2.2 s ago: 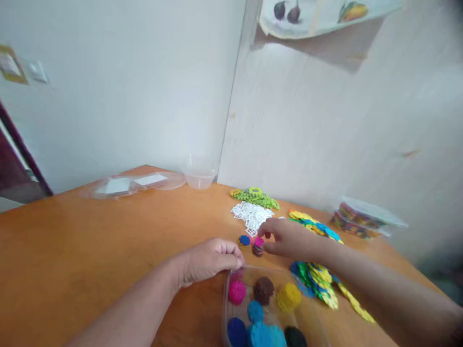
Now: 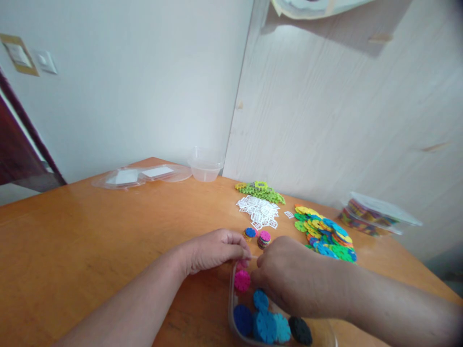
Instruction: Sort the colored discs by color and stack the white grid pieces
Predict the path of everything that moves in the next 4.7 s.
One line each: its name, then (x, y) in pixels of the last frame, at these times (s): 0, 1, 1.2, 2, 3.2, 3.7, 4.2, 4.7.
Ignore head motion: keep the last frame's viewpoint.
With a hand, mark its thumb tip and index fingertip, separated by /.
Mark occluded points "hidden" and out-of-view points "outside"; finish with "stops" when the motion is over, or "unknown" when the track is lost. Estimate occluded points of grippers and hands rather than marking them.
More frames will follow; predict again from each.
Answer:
pink disc: (265, 235) (265, 235) (265, 234) (244, 282) stops
dark blue disc: (250, 232) (250, 232) (250, 232) (250, 232) (250, 232) (250, 232) (250, 231) (259, 228)
right hand: (269, 290)/(275, 294) (270, 241)/(267, 229) (267, 242)/(267, 234) (258, 290)/(255, 290) (264, 293)/(267, 298) (256, 233)/(254, 225) (253, 237)/(251, 231) (260, 236)/(259, 230)

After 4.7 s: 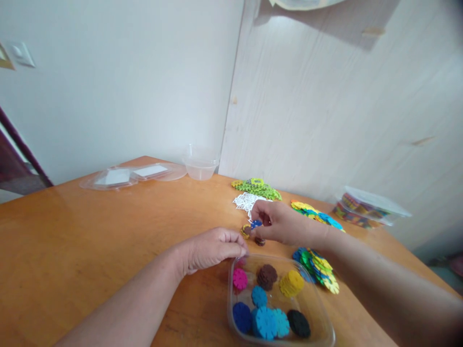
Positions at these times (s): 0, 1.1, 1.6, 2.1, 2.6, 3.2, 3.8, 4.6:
dark blue disc: (256, 225) (242, 309) (243, 314) stops
brown disc: (260, 239) (260, 239) (260, 239) (260, 239) (264, 230) (273, 268) (270, 272) (270, 272)
right hand: (257, 232)/(256, 227) (258, 290)/(238, 295) (259, 284)/(242, 289) (272, 223)/(265, 221) (268, 236)/(263, 234) (284, 280)/(269, 277) (280, 257)/(264, 246) (256, 235)/(251, 229)

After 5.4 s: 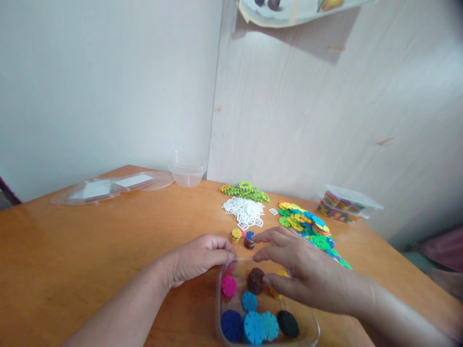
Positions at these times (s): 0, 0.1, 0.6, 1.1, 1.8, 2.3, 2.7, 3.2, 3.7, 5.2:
yellow disc: (236, 233) (236, 233) (236, 233) (237, 233) (283, 272) (283, 280) stops
dark blue disc: (250, 235) (250, 235) (250, 235) (250, 235) (250, 235) (250, 235) (250, 235) (252, 237) (247, 246) (231, 321)
right hand: (271, 280)/(255, 268) (270, 266)/(254, 257) (241, 241)/(236, 228) (243, 240)/(237, 230) (297, 279)/(279, 268) (293, 262)/(282, 255) (260, 243)/(252, 231) (255, 243)/(251, 237) (255, 247)/(249, 245) (253, 231)/(248, 229)

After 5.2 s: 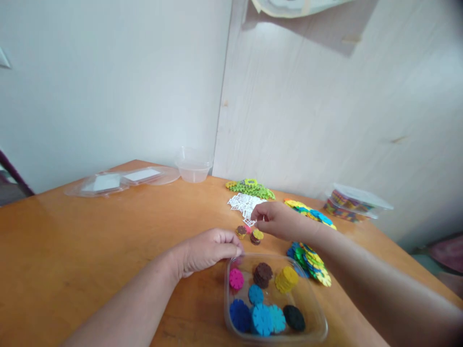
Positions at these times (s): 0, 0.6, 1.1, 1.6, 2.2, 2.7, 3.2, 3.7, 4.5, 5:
yellow disc: (258, 233) (259, 231) (291, 266) (290, 273) stops
light blue disc: hidden (257, 233) (257, 233) (257, 233) (257, 233) (257, 233) (257, 233) (257, 233) (260, 229) (272, 229)
right hand: (260, 226)/(255, 225) (264, 238)/(258, 230) (307, 272)/(287, 262) (308, 273)/(295, 270) (322, 271)/(327, 289) (309, 271)/(318, 292) (309, 270)/(319, 292) (284, 236)/(281, 236) (261, 236)/(262, 232) (277, 237)/(272, 236)

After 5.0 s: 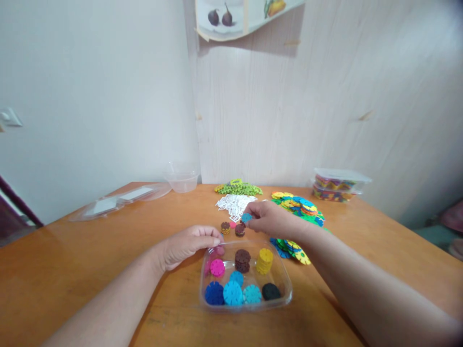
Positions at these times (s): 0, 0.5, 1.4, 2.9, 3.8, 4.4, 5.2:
light blue disc: (247, 219) (242, 220) (249, 281) (254, 281) (254, 282) (256, 288) (256, 282)
right hand: (253, 225)/(249, 226) (246, 219)/(249, 228) (259, 277)/(259, 283) (263, 286)/(252, 290) (265, 290)/(253, 285) (254, 279)/(257, 283) (264, 277)/(252, 278)

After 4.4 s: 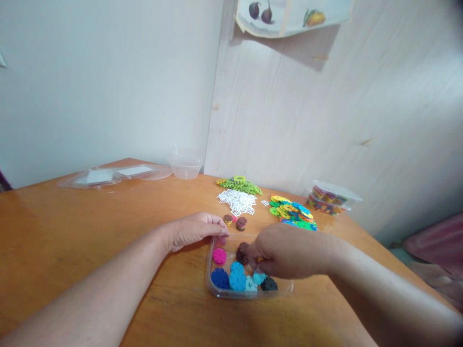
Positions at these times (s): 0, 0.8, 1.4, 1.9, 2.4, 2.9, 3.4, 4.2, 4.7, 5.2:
light blue disc: (259, 278) (256, 273) (255, 274) (259, 269) (250, 285) stops
brown disc: (242, 222) (242, 222) (242, 222) (242, 222) (242, 222) (242, 222) (241, 221) (248, 227) (243, 247) (244, 247)
right hand: (259, 269)/(258, 273) (266, 269)/(253, 269) (267, 270)/(255, 269) (268, 265)/(254, 262) (261, 273)/(262, 274) (259, 245)/(254, 250) (245, 227)/(240, 216) (253, 235)/(247, 229) (249, 247)/(245, 235) (241, 228)/(240, 220)

